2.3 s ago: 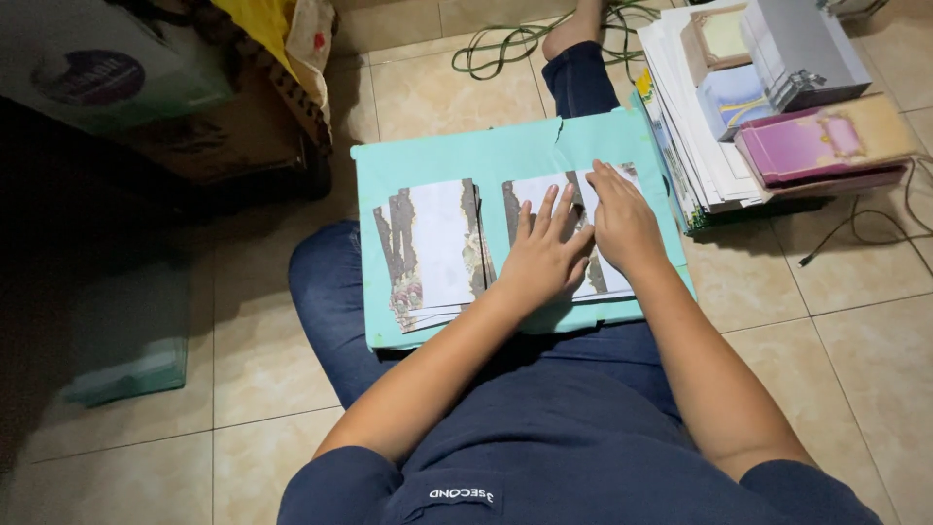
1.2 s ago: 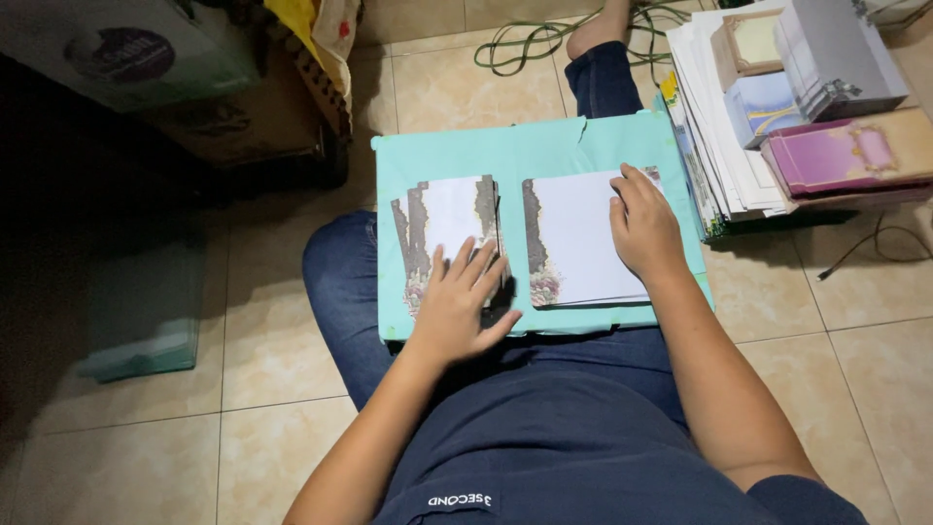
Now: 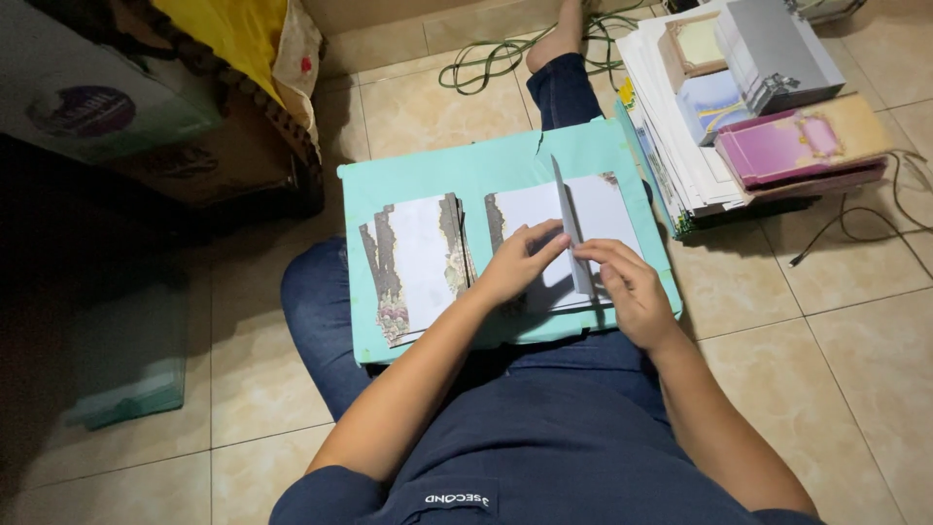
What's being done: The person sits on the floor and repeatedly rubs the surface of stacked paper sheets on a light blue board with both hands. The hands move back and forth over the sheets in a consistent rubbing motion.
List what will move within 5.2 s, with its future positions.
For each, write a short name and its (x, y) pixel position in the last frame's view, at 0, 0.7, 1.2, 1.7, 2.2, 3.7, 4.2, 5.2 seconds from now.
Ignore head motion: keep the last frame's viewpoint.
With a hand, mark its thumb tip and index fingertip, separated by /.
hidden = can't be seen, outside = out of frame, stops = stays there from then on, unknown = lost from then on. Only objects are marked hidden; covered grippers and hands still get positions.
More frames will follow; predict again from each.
white card with ornate gray border: (561, 241) (539, 244) stops
left hand: (573, 237)/(571, 223) (537, 235)/(497, 188) (560, 224)/(556, 187) (552, 219)/(546, 183) (551, 220)/(545, 185) (553, 220)/(554, 184) (552, 219)/(547, 182) (553, 222)/(554, 185)
right hand: (606, 261)/(574, 254) (575, 267)/(571, 237) (582, 273)/(565, 241) (582, 264)/(561, 230) (565, 208)/(551, 179) (571, 226)/(562, 194) (585, 280)/(571, 244) (574, 244)/(564, 211)

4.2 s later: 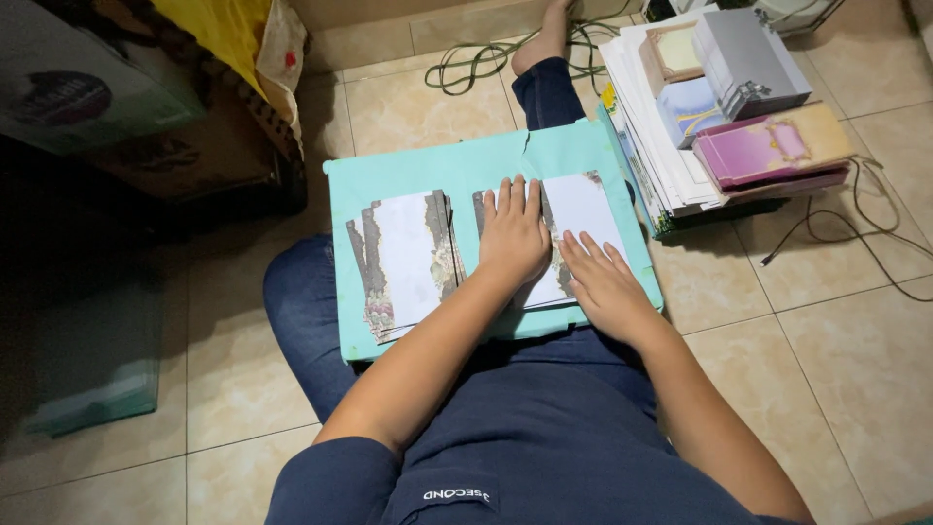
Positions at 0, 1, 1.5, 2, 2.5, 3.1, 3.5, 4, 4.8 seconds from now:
left hand: (539, 220)/(534, 184) (540, 223)/(541, 187) (541, 220)/(535, 185) (542, 220)/(543, 185) (551, 235)/(536, 200) (546, 218)/(542, 183) (555, 263)/(542, 221) stops
right hand: (571, 280)/(557, 245) (561, 245)/(551, 213) (572, 285)/(554, 248) (563, 248)/(552, 214) (560, 244)/(552, 210) (576, 277)/(563, 241) (553, 214)/(542, 183) (574, 260)/(548, 230) (564, 246)/(549, 218)

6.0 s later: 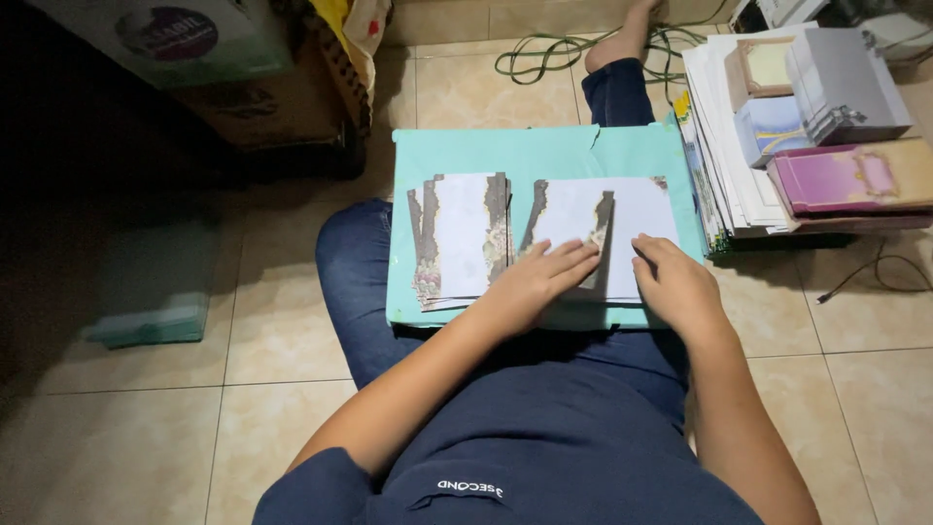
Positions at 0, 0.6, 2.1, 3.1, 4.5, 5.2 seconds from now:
white card with ornate gray border: (567, 241) (471, 228) stops
white card with ornate gray border: (630, 233) (606, 237) (587, 220) (572, 234) stops
left hand: (563, 281)/(599, 260) (558, 284)/(575, 250) (577, 219)/(572, 180) (600, 219)/(596, 178) (604, 203)/(608, 168) (614, 202)/(614, 172)
right hand: (636, 260)/(632, 243) (637, 261)/(634, 244) (612, 252)/(611, 223) (619, 256)/(609, 223) (619, 238)/(616, 203) (626, 245)/(623, 207)

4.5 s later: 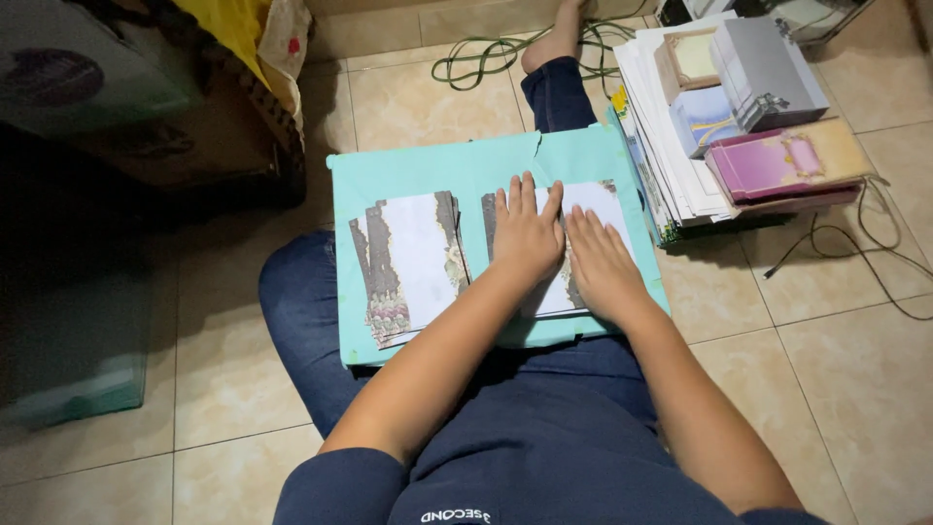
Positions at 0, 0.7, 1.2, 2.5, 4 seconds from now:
white card with ornate gray border: (528, 252) (535, 254) (533, 246) (533, 248) (427, 260)
left hand: (555, 222)/(555, 184) (565, 220)/(562, 187) (563, 244)/(554, 207) (569, 271)/(568, 232) (483, 330)/(487, 305)
right hand: (574, 255)/(567, 219) (582, 260)/(574, 222) (571, 219)/(565, 184) (579, 247)/(571, 215) (595, 219)/(596, 194)

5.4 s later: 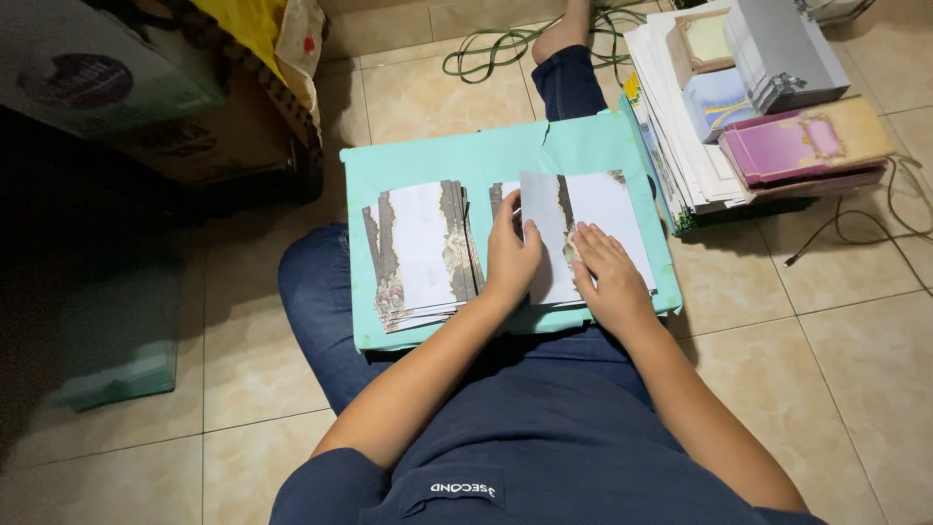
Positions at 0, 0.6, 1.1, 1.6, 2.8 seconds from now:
white card with ornate gray border: (548, 239) (534, 243) stops
left hand: (528, 223)/(516, 190) (564, 227)/(562, 187) (555, 220)/(549, 179) (553, 218)/(547, 181) (562, 230)/(554, 193)
right hand: (573, 264)/(572, 235) (581, 272)/(569, 239) (579, 261)/(563, 225) (561, 211)/(556, 179) (576, 258)/(569, 225)

